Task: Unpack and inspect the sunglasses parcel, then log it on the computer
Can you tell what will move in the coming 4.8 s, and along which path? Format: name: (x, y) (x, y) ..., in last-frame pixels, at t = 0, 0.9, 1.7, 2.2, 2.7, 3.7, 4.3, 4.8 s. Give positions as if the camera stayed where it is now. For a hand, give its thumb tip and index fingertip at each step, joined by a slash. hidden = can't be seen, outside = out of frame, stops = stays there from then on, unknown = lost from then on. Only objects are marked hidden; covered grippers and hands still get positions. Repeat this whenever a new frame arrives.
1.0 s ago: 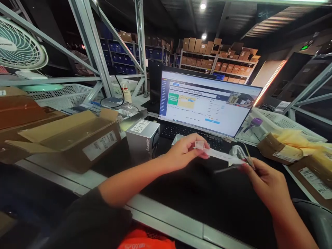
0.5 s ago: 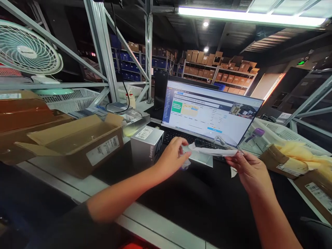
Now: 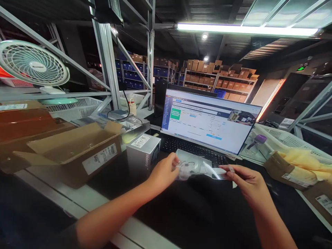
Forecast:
clear-lens sunglasses: (206, 172) (197, 179) (197, 184) (192, 187) (189, 185) (191, 184) (194, 181) (188, 190)
translucent protective wrap: (193, 168) (181, 175) (186, 177) (183, 179) (178, 178) (186, 180) (198, 182) (193, 191)
grey pouch with blue drawstring: hidden hidden hidden hidden hidden hidden (186, 174) (177, 182)
left hand: (175, 170)/(178, 165) (172, 184)/(179, 188) (170, 180)/(175, 178) (168, 177)/(171, 173) (168, 176)/(166, 175) (192, 174)/(194, 176) (181, 186)/(177, 168) (167, 189)/(172, 175)
right hand: (224, 173)/(220, 169) (217, 177)/(214, 174) (222, 183)/(216, 180) (215, 186)/(208, 183) (218, 188)/(206, 184) (216, 189)/(206, 184) (213, 185)/(208, 185) (208, 189)/(204, 193)

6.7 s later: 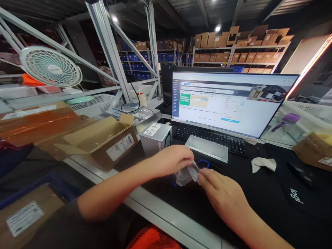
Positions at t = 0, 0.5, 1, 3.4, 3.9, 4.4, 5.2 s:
grey pouch with blue drawstring: (184, 175) (192, 176) (202, 172) (195, 167) (197, 169) (195, 174) (236, 157)
black zippered glasses case: (207, 169) (207, 169) (207, 169) (207, 169) (207, 169) (207, 169) (200, 180)
left hand: (191, 162)/(190, 166) (196, 161)/(197, 166) (201, 155)/(203, 145) (177, 185)/(175, 164) (181, 174)/(180, 165) (187, 190)/(194, 185) (193, 194)/(196, 195)
right hand: (208, 181)/(199, 177) (207, 176)/(202, 177) (212, 173)/(206, 172) (250, 179)/(242, 176) (247, 167)/(243, 167) (201, 193)/(199, 162) (232, 158)/(242, 142)

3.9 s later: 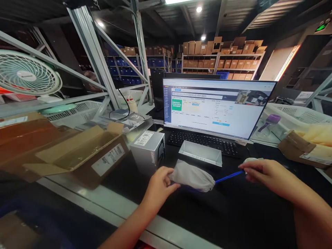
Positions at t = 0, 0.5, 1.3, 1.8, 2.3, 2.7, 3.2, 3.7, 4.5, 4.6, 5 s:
grey pouch with blue drawstring: (193, 177) (192, 183) (230, 161) (191, 180) (196, 191) (198, 192) (200, 197) (202, 207) hidden hidden hidden
black zippered glasses case: (204, 178) (204, 178) (197, 189) (189, 196) (195, 205) (197, 202) (201, 207) (207, 219) (197, 190) (200, 182) (186, 160)
left hand: (177, 184)/(175, 174) (184, 202)/(192, 196) (190, 204)/(194, 205) (186, 210)/(194, 204) (187, 210)/(187, 199) (186, 213)/(185, 198) (181, 215)/(185, 207) (190, 229)/(194, 219) (183, 200)/(172, 177) (188, 202)/(173, 172) (186, 157)/(188, 149)
right hand: (241, 170)/(237, 170) (199, 204)/(195, 169) (227, 163)/(234, 146) (206, 186)/(201, 178) (209, 204)/(196, 190) (211, 206)/(190, 184) (217, 205)/(206, 194) outside/(216, 230) (213, 208)/(211, 167) (212, 197)/(216, 161) (213, 165)/(209, 149)

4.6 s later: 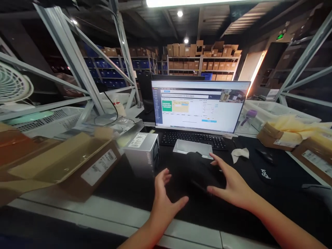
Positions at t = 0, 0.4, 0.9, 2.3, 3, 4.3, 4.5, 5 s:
black zippered glasses case: (196, 174) (182, 156) (179, 158) (210, 191) (255, 132) (205, 163) (205, 163) (202, 154)
silver inner box tray: (193, 148) (193, 148) (193, 148) (193, 148) (195, 152) (205, 166) (205, 166) (202, 162)
left hand: (186, 195)/(170, 170) (181, 153)/(182, 147) (173, 149)/(180, 149) (208, 221)/(206, 185) (187, 160)/(182, 162) (184, 163)/(183, 151) (164, 152)/(156, 140) (126, 143)/(124, 145)
right hand: (208, 187)/(208, 155) (206, 157)/(201, 144) (190, 184)/(192, 188) (212, 163)/(210, 167) (264, 135)/(275, 118) (226, 163)/(224, 155) (228, 177)/(217, 146) (216, 167)/(213, 143)

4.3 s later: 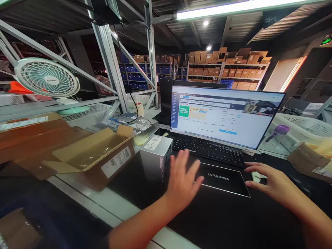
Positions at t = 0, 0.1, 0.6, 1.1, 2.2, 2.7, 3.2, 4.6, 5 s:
black zippered glasses case: (220, 178) (220, 178) (217, 167) (212, 169) hidden hidden hidden hidden hidden
silver inner box tray: (220, 183) (220, 183) (217, 176) (212, 176) hidden hidden hidden hidden hidden
silver box sleeve with glasses picture: (156, 156) (156, 156) (157, 152) (167, 157) (204, 177) stops
black computer mouse: (300, 184) (300, 184) (300, 184) (300, 184) (300, 184) (298, 178) (293, 180) (294, 181) (294, 178)
left hand: (197, 175)/(198, 162) (177, 159)/(171, 145) (143, 143)/(139, 145) (150, 148)/(151, 153) (180, 172)/(177, 176) (183, 144)/(181, 146) (191, 155)/(190, 148) stops
right hand: (245, 184)/(242, 173) (247, 202)/(235, 162) (233, 185)/(231, 157) (230, 189)/(225, 159) (225, 208)/(215, 162) (294, 171)/(298, 170) (285, 180)/(286, 175) (288, 181)/(288, 176) (290, 176)/(296, 173)

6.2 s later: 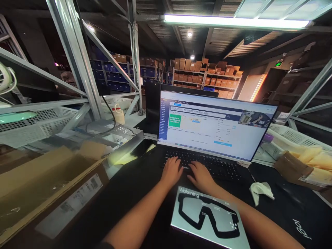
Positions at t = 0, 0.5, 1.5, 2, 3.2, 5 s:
silver box sleeve with glasses picture: (209, 218) (209, 218) (209, 218) (209, 218) (209, 218) (199, 174)
black computer mouse: (286, 194) (286, 194) (286, 194) (286, 194) (284, 191) outside
left hand: (181, 167)/(181, 160) (181, 167)/(182, 160) (181, 164)/(173, 156) (180, 164)/(175, 156) (177, 163)/(176, 158) (186, 159)/(197, 164)
right hand: (187, 174)/(186, 164) (185, 164)/(186, 159) (189, 164)/(188, 159) (192, 164)/(191, 157) (277, 191)/(276, 186) outside

